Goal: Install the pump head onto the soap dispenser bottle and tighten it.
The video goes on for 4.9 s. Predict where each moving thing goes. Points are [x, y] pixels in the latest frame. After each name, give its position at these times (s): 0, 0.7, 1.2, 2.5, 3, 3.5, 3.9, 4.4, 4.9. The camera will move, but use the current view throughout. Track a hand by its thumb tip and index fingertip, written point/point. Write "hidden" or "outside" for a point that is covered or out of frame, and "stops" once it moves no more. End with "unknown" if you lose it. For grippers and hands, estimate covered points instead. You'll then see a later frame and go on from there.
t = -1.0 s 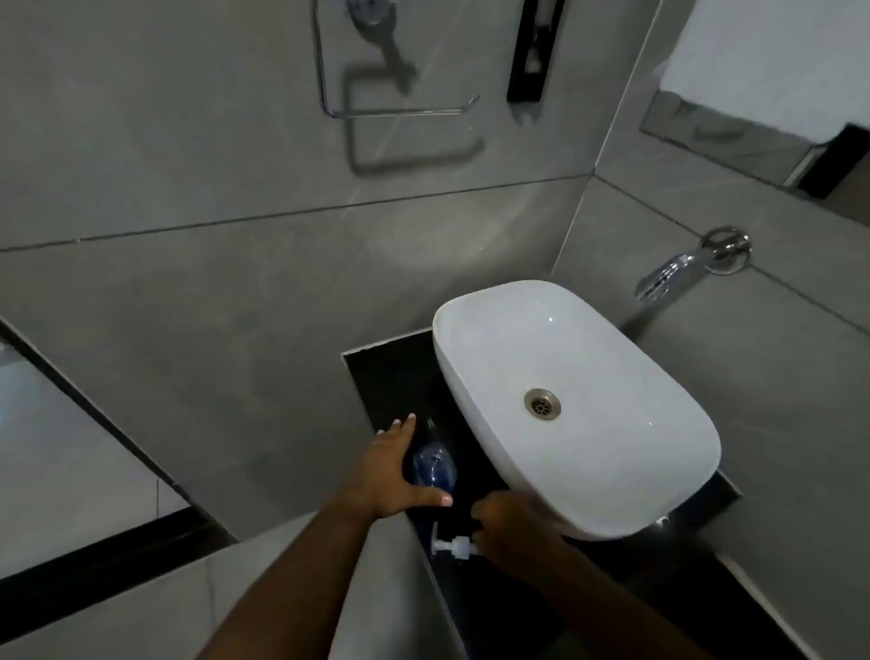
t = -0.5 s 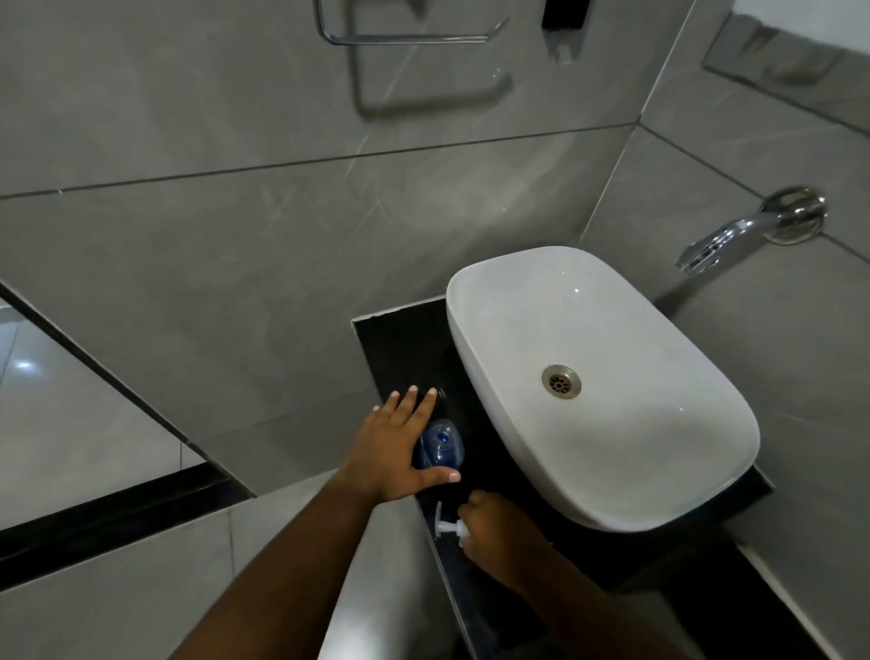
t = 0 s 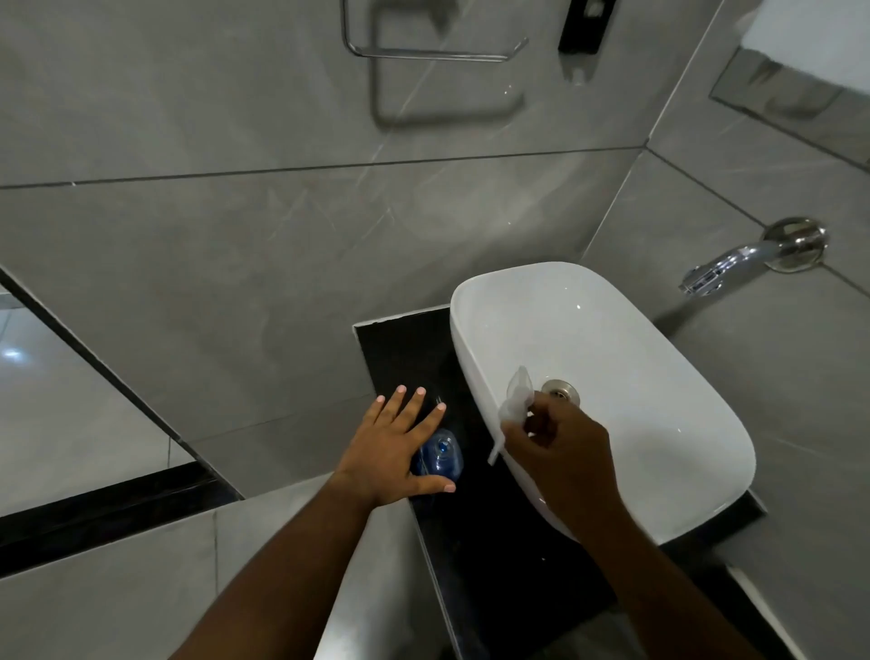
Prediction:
white soap dispenser pump head: [515, 404] [459, 427] [445, 434] [446, 435] [450, 442] [443, 441] stops
left hand: [453, 482]/[440, 402] [454, 481]/[441, 401] [454, 479]/[441, 400] [454, 479]/[439, 401] [455, 478]/[439, 402] [454, 479]/[438, 402] [455, 479]/[439, 402] [456, 479]/[444, 402] [457, 479]/[453, 389]
right hand: [504, 419]/[514, 410] [459, 459]/[466, 430] [435, 446]/[446, 424] [441, 444]/[445, 435] [442, 446]/[452, 437] [441, 451]/[442, 441] [438, 454]/[449, 443] [439, 452]/[439, 437] [432, 443]/[433, 437]

